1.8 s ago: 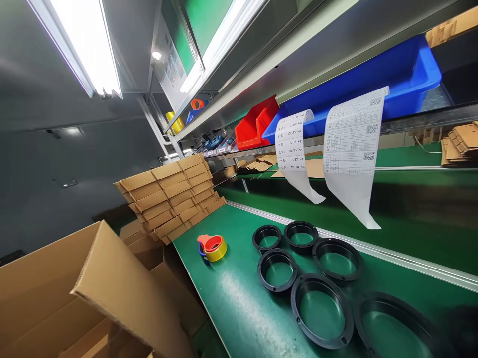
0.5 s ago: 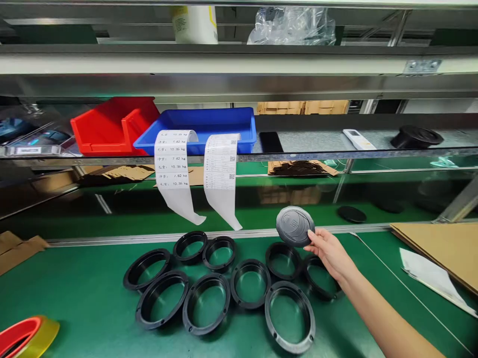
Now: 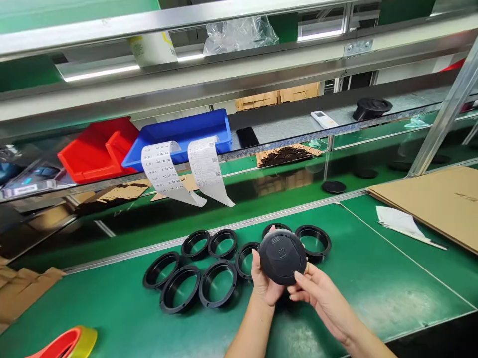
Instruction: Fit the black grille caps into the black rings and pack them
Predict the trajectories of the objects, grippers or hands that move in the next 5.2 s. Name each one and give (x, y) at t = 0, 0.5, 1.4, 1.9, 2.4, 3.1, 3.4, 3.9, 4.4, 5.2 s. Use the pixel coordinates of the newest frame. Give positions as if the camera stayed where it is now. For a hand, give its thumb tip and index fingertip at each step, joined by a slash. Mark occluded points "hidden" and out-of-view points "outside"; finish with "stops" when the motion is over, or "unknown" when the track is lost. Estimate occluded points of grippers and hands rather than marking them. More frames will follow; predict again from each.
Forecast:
black grille cap: (282, 257) (275, 262) (274, 261) (273, 261) (280, 269) (310, 236) (316, 239) stops
black grille cap: (333, 187) (333, 187) (333, 187) (333, 187) (333, 187) (333, 187) (333, 187) (319, 188) (292, 188) (266, 258)
left hand: (253, 249)/(273, 231) (252, 246)/(272, 237) (252, 243)/(274, 237) (252, 243)/(274, 238) (264, 247)/(286, 249) (262, 245)/(268, 242) (263, 245)/(266, 243) unknown
right hand: (297, 269)/(291, 271) (286, 255)/(275, 245) (292, 254)/(277, 247) (292, 259)/(276, 249) (273, 298)/(272, 251) (300, 255)/(300, 225) (302, 223)/(303, 206) (320, 186)/(324, 186) (296, 190)/(304, 194) (276, 249)/(266, 243)

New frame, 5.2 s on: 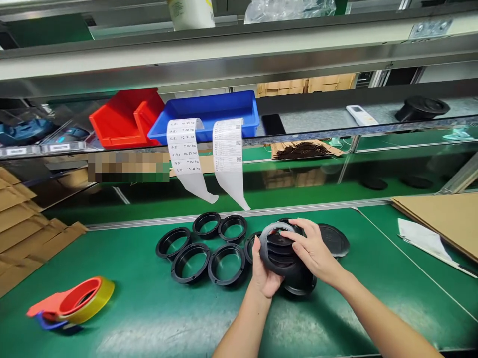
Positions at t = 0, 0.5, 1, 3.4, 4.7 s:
black grille cap: (282, 249) (283, 246) (286, 247) (290, 221) (290, 221)
black grille cap: (373, 183) (373, 183) (373, 183) (293, 189) (284, 251)
left hand: (259, 237)/(279, 234) (259, 233)/(280, 231) (265, 234)/(289, 234) (283, 240)/(266, 225) (259, 232)/(284, 228)
right hand: (294, 242)/(282, 234) (306, 238)/(289, 234) (286, 281)/(284, 241) (302, 198)/(300, 201) (295, 242)/(279, 243)

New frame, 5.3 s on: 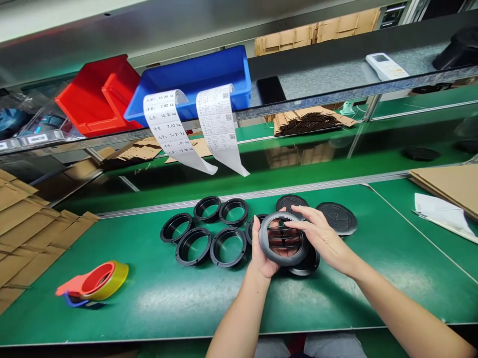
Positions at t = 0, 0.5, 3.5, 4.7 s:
black grille cap: (284, 238) (291, 243) (306, 252) (306, 252)
black grille cap: (420, 153) (420, 153) (336, 144) hidden
left hand: (257, 215)/(285, 211) (267, 220)/(294, 221) (301, 216)/(289, 202) (228, 258)/(267, 233)
right hand: (306, 230)/(287, 225) (285, 276)/(284, 225) (340, 158)/(333, 161) (295, 261)/(271, 257)

